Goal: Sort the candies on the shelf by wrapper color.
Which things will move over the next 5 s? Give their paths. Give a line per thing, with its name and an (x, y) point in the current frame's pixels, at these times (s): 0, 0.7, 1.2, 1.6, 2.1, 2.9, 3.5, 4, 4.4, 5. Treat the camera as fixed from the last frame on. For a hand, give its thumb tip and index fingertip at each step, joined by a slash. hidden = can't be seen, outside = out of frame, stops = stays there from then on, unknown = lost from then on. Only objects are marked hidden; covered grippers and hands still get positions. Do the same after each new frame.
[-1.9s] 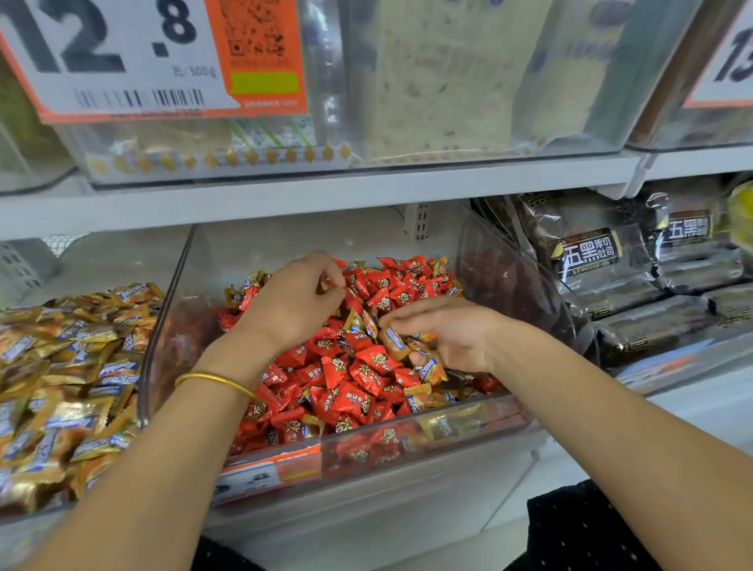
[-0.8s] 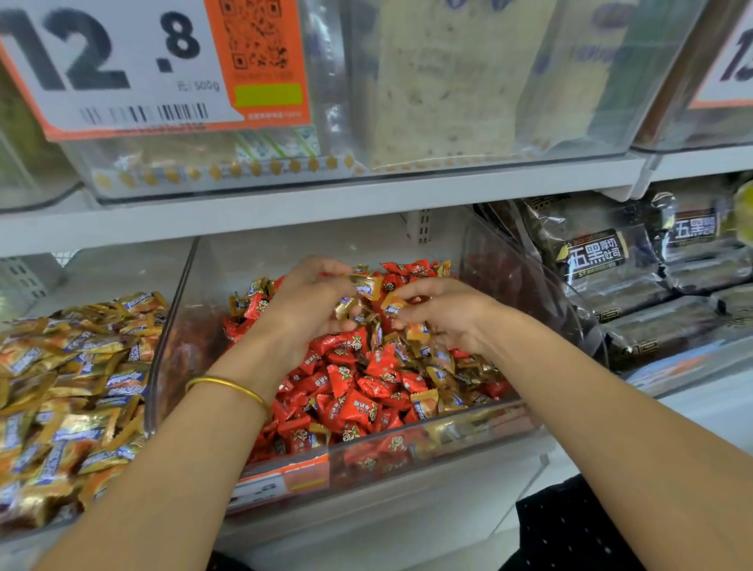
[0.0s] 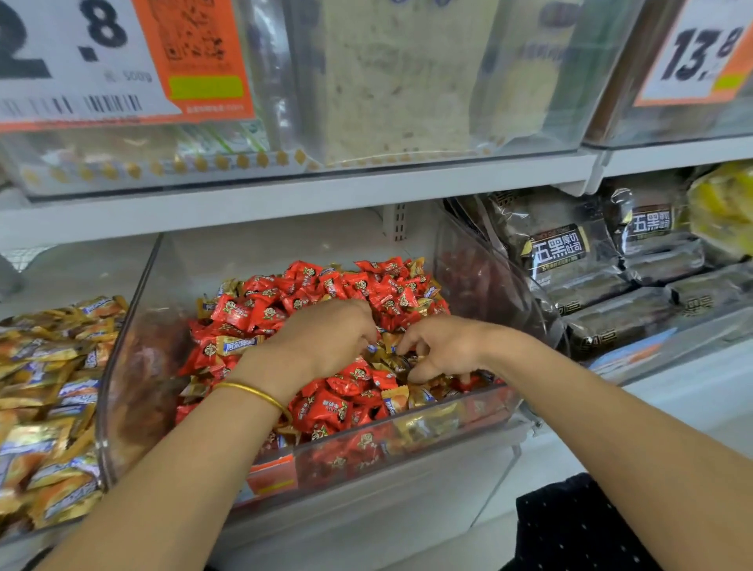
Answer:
handful of gold-wrapped candies: (406, 359) (413, 357) (431, 328) (439, 306) (429, 294) (364, 282) (19, 329) hidden hidden hidden
handful of gold-wrapped candies: (355, 328) (378, 353) (379, 351) (398, 356) (398, 356) (300, 297) outside hidden hidden hidden
left hand: (368, 337)/(380, 340) (381, 361)/(391, 339) (385, 358)/(379, 346) (398, 352)/(418, 335) (399, 365)/(407, 344) (314, 294)/(314, 288) outside (35, 302)/(67, 236) (378, 374)/(391, 353) (405, 378)/(407, 368)
right hand: (409, 377)/(395, 348) (422, 366)/(394, 345) (424, 330)/(411, 310) (434, 306)/(424, 288) (429, 298)/(421, 278) (355, 282)/(354, 264) outside (250, 297)/(218, 291) (397, 373)/(401, 370) (404, 375)/(416, 369)

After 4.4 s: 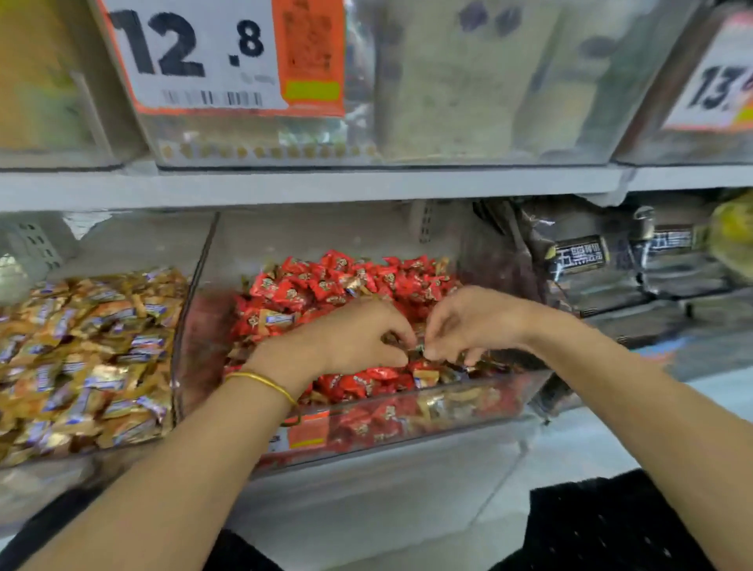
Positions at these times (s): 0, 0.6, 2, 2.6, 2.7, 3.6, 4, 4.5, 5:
handful of gold-wrapped candies: hidden (436, 372) (462, 352) (467, 355) (466, 356) (489, 339) (473, 356) (475, 350) (461, 343)
handful of gold-wrapped candies: hidden hidden (424, 374) (425, 370) (424, 372) (398, 311) (406, 309) (393, 316) (388, 309)
left hand: (406, 356)/(418, 340) (430, 363)/(431, 354) (425, 372)/(419, 370) (450, 391)/(451, 392) (449, 402)/(446, 398) (403, 300)/(424, 294) (415, 291)/(424, 295) (414, 304)/(418, 296) (413, 308)/(426, 293)
right hand: (423, 357)/(427, 354) (428, 361)/(441, 356) (436, 374)/(457, 378) (449, 350)/(461, 353) (451, 349)/(459, 353) (434, 320)/(436, 324) (460, 402)/(457, 391) (461, 378)/(465, 378) (461, 352)/(467, 341)

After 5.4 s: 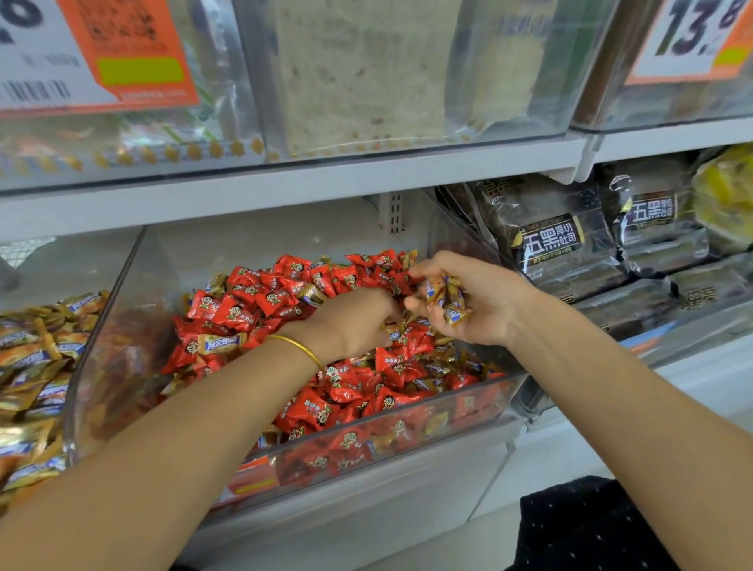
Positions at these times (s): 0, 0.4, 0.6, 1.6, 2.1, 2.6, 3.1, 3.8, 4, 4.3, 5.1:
handful of gold-wrapped candies: (445, 297) (419, 308) (408, 319) (438, 337) (429, 345) (423, 356) (418, 354) (150, 327) outside hidden hidden
handful of gold-wrapped candies: (392, 326) (377, 318) (339, 326) (362, 320) (366, 346) (365, 343) (363, 341) (33, 327) outside hidden hidden
left hand: (393, 337)/(400, 313) (379, 323)/(383, 304) (349, 303)/(362, 301) (364, 301)/(360, 310) (371, 350)/(381, 345) (368, 343)/(376, 338) (372, 343)/(382, 333) (36, 305)/(47, 303) outside outside (232, 311)/(260, 299)
right hand: (411, 275)/(409, 275) (420, 302)/(401, 302) (418, 315)/(401, 317) (395, 340)/(409, 338) (435, 356)/(442, 353) (419, 387)/(409, 348) (414, 375)/(400, 354) (101, 339)/(91, 329) outside outside/(25, 273) (341, 311)/(337, 300)

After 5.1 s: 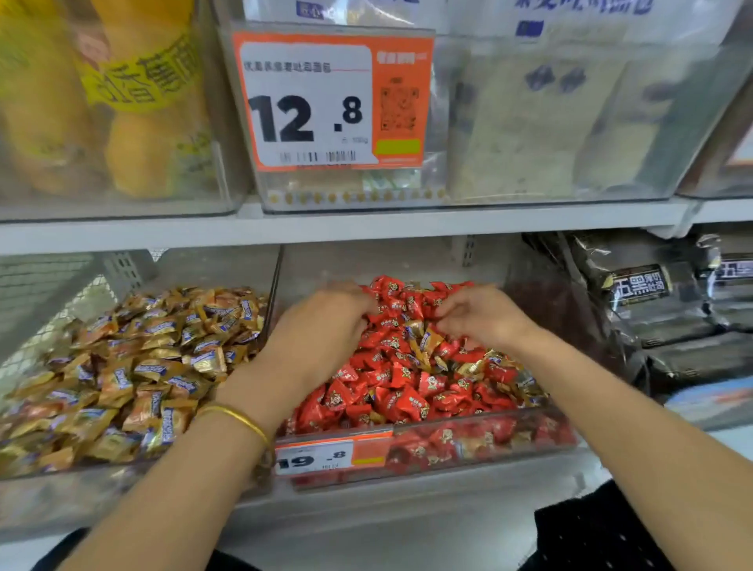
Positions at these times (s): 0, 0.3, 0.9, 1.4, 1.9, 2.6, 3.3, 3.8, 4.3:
handful of gold-wrapped candies: hidden (416, 333) (438, 337) (477, 338) (444, 347) (436, 357) (525, 338) (577, 326) (588, 322)
handful of gold-wrapped candies: hidden hidden hidden hidden hidden (419, 346) (419, 315) (513, 353) (541, 387)
left hand: (360, 314)/(378, 307) (349, 335)/(364, 324) (403, 319)/(429, 315) (413, 328)/(411, 327) (425, 352)/(433, 340) (419, 337)/(411, 343) (432, 298)/(438, 294) (531, 372)/(541, 356) (566, 401)/(542, 382)
right hand: (437, 327)/(432, 318) (406, 352)/(403, 317) (435, 331)/(435, 323) (440, 300)/(456, 322) (424, 352)/(427, 352) (434, 368)/(422, 355) (496, 290)/(494, 317) (526, 279)/(517, 295) (544, 270)/(530, 284)

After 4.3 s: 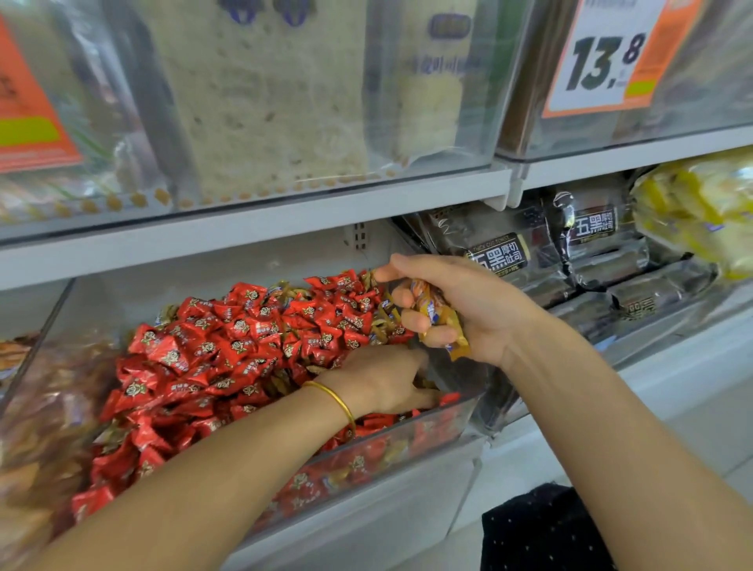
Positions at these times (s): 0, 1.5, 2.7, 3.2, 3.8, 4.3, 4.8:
handful of gold-wrapped candies: (438, 316) (427, 340) (428, 319) (431, 321) (380, 354) (234, 375) outside
handful of gold-wrapped candies: (424, 379) (359, 359) (410, 381) (398, 357) (271, 332) (75, 368) outside
left hand: (445, 392)/(427, 372) (364, 364)/(378, 358) (414, 369)/(423, 360) (406, 340)/(426, 333) (275, 325)/(277, 317) (81, 362)/(75, 357) outside
right hand: (385, 262)/(374, 281) (380, 312)/(368, 311) (386, 286)/(374, 280) (387, 284)/(373, 279) (320, 324)/(314, 326) (154, 340)/(138, 357) outside

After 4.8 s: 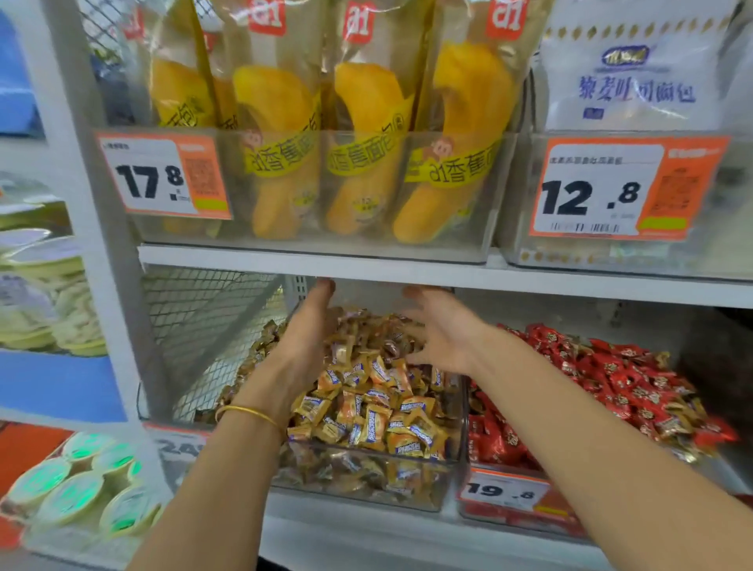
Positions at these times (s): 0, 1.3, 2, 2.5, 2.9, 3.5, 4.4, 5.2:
handful of gold-wrapped candies: hidden (674, 429) (650, 425) (627, 410) (622, 398) (615, 399) (673, 401) (683, 401)
left hand: (337, 278)/(347, 287) (618, 402)/(618, 387) (594, 402)/(594, 383) (617, 396)/(624, 374) (607, 404)/(607, 387) (603, 394)/(601, 383) (604, 401)/(607, 380) (585, 400)/(610, 398)
right hand: (402, 289)/(396, 294) (684, 390)/(658, 373) (688, 424)/(649, 397) (635, 417)/(601, 384) (617, 428)/(597, 377) (593, 422)/(587, 389) (656, 392)/(633, 396) (657, 368)/(652, 397)

